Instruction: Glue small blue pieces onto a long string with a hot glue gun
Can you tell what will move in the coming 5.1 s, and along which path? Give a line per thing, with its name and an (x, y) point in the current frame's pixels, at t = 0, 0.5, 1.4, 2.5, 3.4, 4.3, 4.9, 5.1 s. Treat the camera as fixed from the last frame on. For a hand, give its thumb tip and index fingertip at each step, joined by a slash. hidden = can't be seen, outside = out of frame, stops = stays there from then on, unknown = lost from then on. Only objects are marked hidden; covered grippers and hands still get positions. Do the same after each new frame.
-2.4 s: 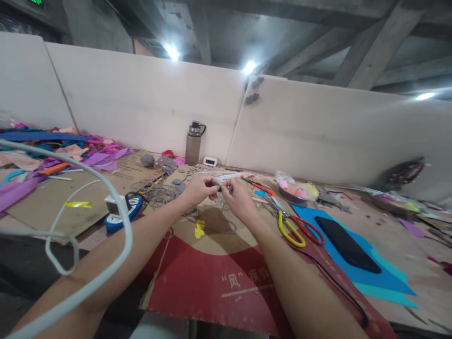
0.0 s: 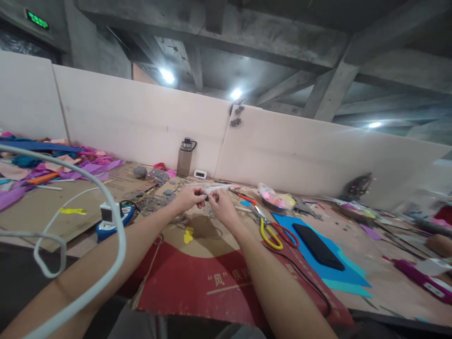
small teal blue piece: (206, 198) (208, 198) (209, 198) (209, 196) (202, 186) (201, 180) (196, 178) (196, 177)
long grey string: (213, 223) (212, 218) (212, 218) (210, 219) (208, 214) (208, 212) (210, 210) (209, 209)
blue hot glue gun: hidden hidden hidden hidden (231, 205) (225, 190) (220, 179) (218, 179)
left hand: (207, 198)/(208, 198) (206, 198)/(208, 200) (210, 199)/(211, 198) (210, 197)/(209, 196) (202, 182)/(200, 183) (199, 177)/(197, 178) (194, 176)/(194, 176) (194, 175)/(193, 175)
right hand: (211, 196)/(211, 198) (211, 197)/(211, 200) (212, 196)/(212, 200) (212, 198)/(211, 198) (204, 201)/(204, 211) unknown

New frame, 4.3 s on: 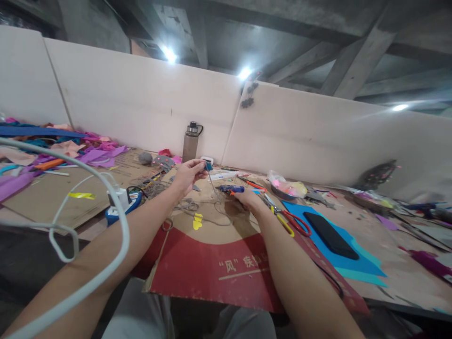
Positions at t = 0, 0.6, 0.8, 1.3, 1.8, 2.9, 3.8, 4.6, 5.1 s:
small teal blue piece: (208, 166) (203, 164) (203, 163) (202, 162) (203, 163) (202, 162) (214, 173) (220, 176) (222, 178)
long grey string: (216, 199) (217, 196) (217, 195) (217, 196) (217, 197) (216, 196) (210, 197) (220, 203) (224, 208)
blue hot glue gun: (235, 175) (230, 164) (227, 164) (226, 166) (226, 166) (225, 167) hidden hidden hidden
left hand: (207, 162)/(204, 163) (201, 161)/(200, 161) (201, 160)/(200, 160) (200, 159)/(199, 159) (202, 159)/(200, 160) (201, 159)/(200, 160) (211, 170)/(214, 168) (218, 177)/(222, 175) (221, 180)/(225, 178)

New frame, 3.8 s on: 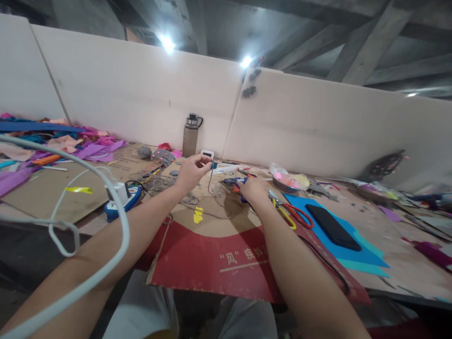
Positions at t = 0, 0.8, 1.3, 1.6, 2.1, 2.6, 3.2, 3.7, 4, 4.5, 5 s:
small teal blue piece: (214, 166) (220, 169) (222, 171) (222, 171) stops
long grey string: (210, 191) (220, 197) (224, 202) stops
left hand: (211, 163)/(214, 162) (218, 170)/(222, 168) (221, 173)/(225, 171) (220, 172)/(222, 173) (221, 168)/(218, 170) (220, 170)/(217, 171) (220, 171)/(217, 171) (223, 170)/(219, 170) (223, 168)/(222, 170) (222, 170)/(219, 173) (221, 167)/(218, 170)

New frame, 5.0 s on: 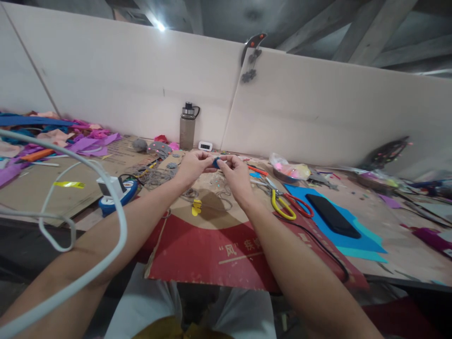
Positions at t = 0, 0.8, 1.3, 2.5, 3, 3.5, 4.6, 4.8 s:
small teal blue piece: (216, 163) (220, 163) (214, 158) (204, 150) (202, 147) stops
long grey string: (221, 196) (222, 196) (219, 193) (198, 189) (198, 188) (194, 189) stops
blue hot glue gun: hidden hidden hidden (234, 178) (241, 146) hidden (223, 150) (223, 149)
left hand: (218, 158)/(215, 161) (221, 157)/(221, 161) (215, 152)/(212, 156) (202, 145)/(201, 149) (198, 144)/(198, 148) stops
right hand: (219, 161)/(219, 160) (222, 159)/(221, 162) (219, 161)/(222, 158) (236, 187)/(239, 188) (238, 163)/(239, 154) unknown

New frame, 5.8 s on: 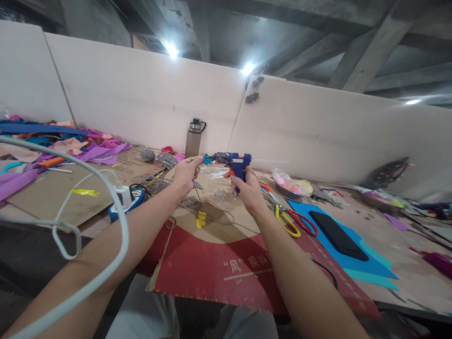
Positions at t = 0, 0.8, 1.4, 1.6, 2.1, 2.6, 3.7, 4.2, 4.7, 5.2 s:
small teal blue piece: (207, 160) (212, 162) (223, 169) (222, 169) (225, 171) (223, 173) (228, 175) (219, 171) (194, 157) (190, 153)
long grey string: (199, 199) (200, 198) (217, 199) (219, 200) (221, 201) (224, 201) (223, 200) (226, 197) (219, 172) (189, 195)
blue hot glue gun: (236, 162) (241, 187) (252, 196) stops
left hand: (205, 157)/(201, 160) (210, 159)/(207, 161) (218, 167)/(219, 166) (220, 166)/(219, 167) (224, 168)/(221, 170) (224, 170)/(222, 171) (229, 172)/(227, 173) (221, 166)/(219, 169) (194, 152)/(192, 155) (188, 149)/(187, 152)
right hand: (232, 176)/(233, 170) (239, 184)/(243, 185) (221, 173)/(228, 170) (224, 172)/(226, 172) (227, 171)/(227, 176) (227, 171)/(228, 169) (228, 172)/(226, 173) (228, 173)/(227, 177) (232, 173)/(232, 178) (237, 198)/(231, 203)

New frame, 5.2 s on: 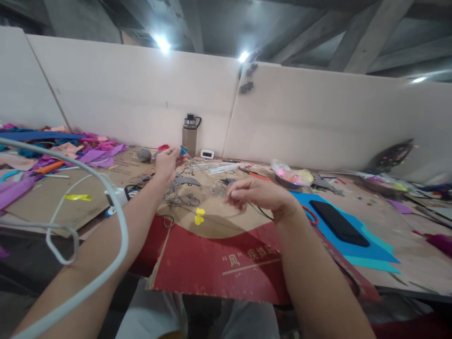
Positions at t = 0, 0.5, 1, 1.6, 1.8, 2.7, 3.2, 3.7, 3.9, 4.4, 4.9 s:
small teal blue piece: (184, 151) (201, 159) (200, 159) (206, 161) (207, 161) (200, 158) stops
long grey string: (186, 193) (198, 196) (197, 193) (200, 189) (195, 191) stops
blue hot glue gun: (232, 183) (237, 186) (238, 174) (239, 155) (240, 154) (224, 163) stops
left hand: (182, 147)/(181, 150) (203, 154)/(201, 158) (200, 154)/(198, 158) (205, 157)/(204, 158) (205, 156)/(204, 159) (198, 153)/(198, 157) stops
right hand: (231, 194)/(227, 199) (239, 190)/(242, 193) unknown

